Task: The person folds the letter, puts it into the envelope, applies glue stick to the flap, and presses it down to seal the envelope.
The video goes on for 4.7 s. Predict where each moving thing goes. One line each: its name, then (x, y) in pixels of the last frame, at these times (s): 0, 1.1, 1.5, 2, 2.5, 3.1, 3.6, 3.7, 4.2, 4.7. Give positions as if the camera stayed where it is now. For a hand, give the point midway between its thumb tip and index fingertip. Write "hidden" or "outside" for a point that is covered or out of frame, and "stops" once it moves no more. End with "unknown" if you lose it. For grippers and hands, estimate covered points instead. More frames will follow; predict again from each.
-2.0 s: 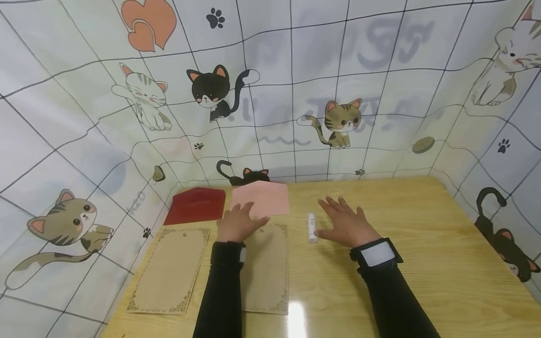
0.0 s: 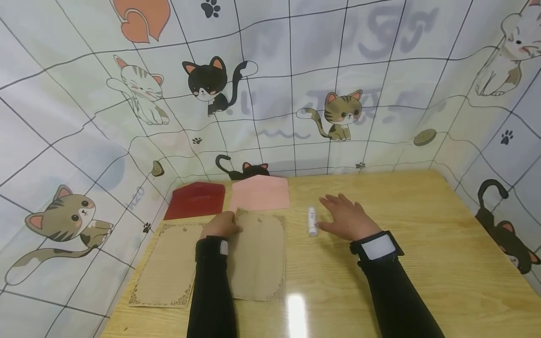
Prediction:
tan letter paper with ornate border: (257, 255) (302, 205) (302, 202) (303, 198) (307, 196) (308, 212) (305, 217) (305, 216) (305, 216) (304, 225)
left hand: (240, 229) (288, 190) (289, 194) (281, 193) (279, 193) (275, 192) (276, 191) (277, 191) (278, 195) (299, 205)
right hand: (321, 211) (318, 198) (319, 197) (332, 197) (339, 193) (342, 191) (336, 193) (336, 192) (337, 192) (302, 205)

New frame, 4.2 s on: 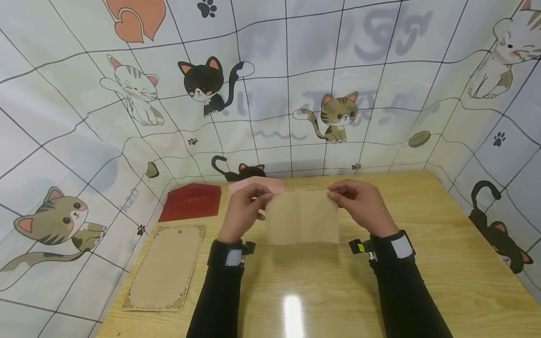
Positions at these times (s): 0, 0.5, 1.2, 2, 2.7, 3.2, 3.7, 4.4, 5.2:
tan letter paper with ornate border: (302, 217) (301, 227) (304, 220) (300, 212) (297, 210) (296, 213) (307, 227) (318, 231) (309, 224)
left hand: (275, 197) (296, 206) (290, 203) (274, 197) (273, 194) (284, 197) (299, 207) (311, 212) (299, 205)
right hand: (333, 193) (299, 207) (311, 204) (333, 196) (331, 192) (319, 200) (311, 205) (311, 210) (313, 206)

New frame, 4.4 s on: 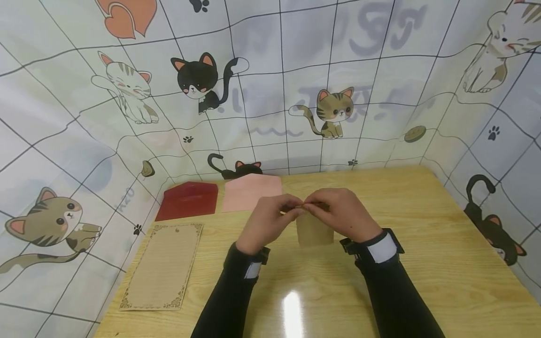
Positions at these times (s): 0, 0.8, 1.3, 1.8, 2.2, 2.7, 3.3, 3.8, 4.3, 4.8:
tan letter paper with ornate border: (314, 228) (306, 221) (302, 226) (298, 229) (301, 223) (310, 222) (303, 229) (294, 218) (291, 216) (300, 219)
left hand: (307, 208) (295, 202) (288, 205) (286, 206) (285, 204) (301, 212) (299, 213) (281, 202) (277, 201) (288, 206)
right hand: (308, 207) (309, 203) (313, 204) (315, 206) (316, 206) (311, 209) (305, 218) (317, 210) (321, 208) (317, 213)

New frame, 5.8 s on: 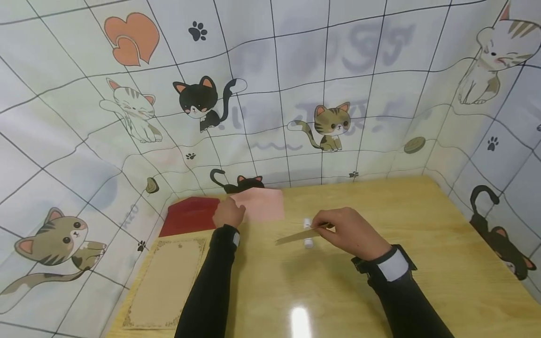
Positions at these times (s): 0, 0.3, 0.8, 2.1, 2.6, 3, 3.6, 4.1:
tan letter paper with ornate border: (299, 236) (300, 238) (302, 240) (301, 226) (300, 218) (300, 220) (303, 208) (306, 202)
pink envelope: (257, 205) (257, 205) (257, 206) (259, 193) (281, 204) (279, 206) (287, 197) (289, 199)
left hand: (241, 205) (241, 211) (238, 215) (240, 194) (260, 196) (264, 197) (282, 207) (282, 208)
right hand: (317, 231) (318, 232) (320, 232) (322, 223) (324, 217) (322, 215) (327, 207) (331, 202)

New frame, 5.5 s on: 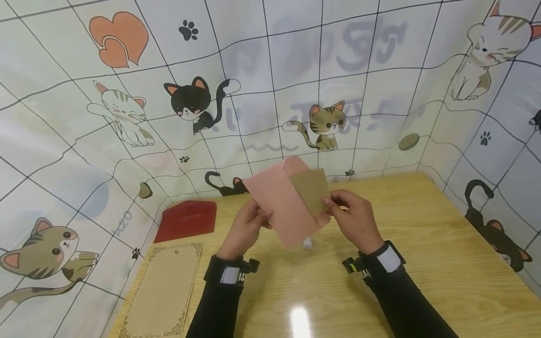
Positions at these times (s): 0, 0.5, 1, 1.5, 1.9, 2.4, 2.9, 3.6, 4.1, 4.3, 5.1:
right hand: (328, 200) (330, 197) (326, 196) (323, 197) (322, 199) (320, 199) (319, 200) (317, 203) (316, 205) (314, 208) (314, 215)

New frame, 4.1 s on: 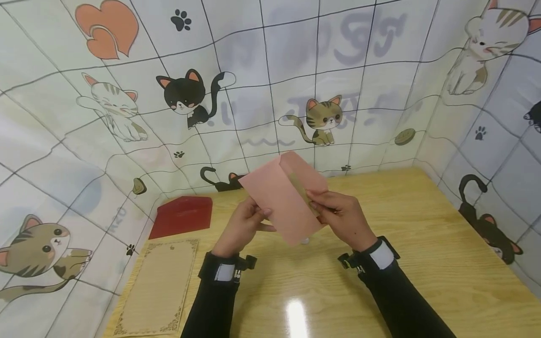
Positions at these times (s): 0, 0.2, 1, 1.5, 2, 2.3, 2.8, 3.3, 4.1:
pink envelope: (284, 197) (286, 199) (288, 201) (288, 201) (281, 192) (288, 192) (292, 216) (306, 246) (304, 267)
left hand: (276, 206) (278, 207) (278, 208) (279, 208) (276, 203) (282, 206) (266, 222) (266, 252) (267, 269)
right hand: (312, 201) (311, 203) (311, 210) (311, 210) (319, 202) (328, 195) (329, 212) (338, 237) (335, 257)

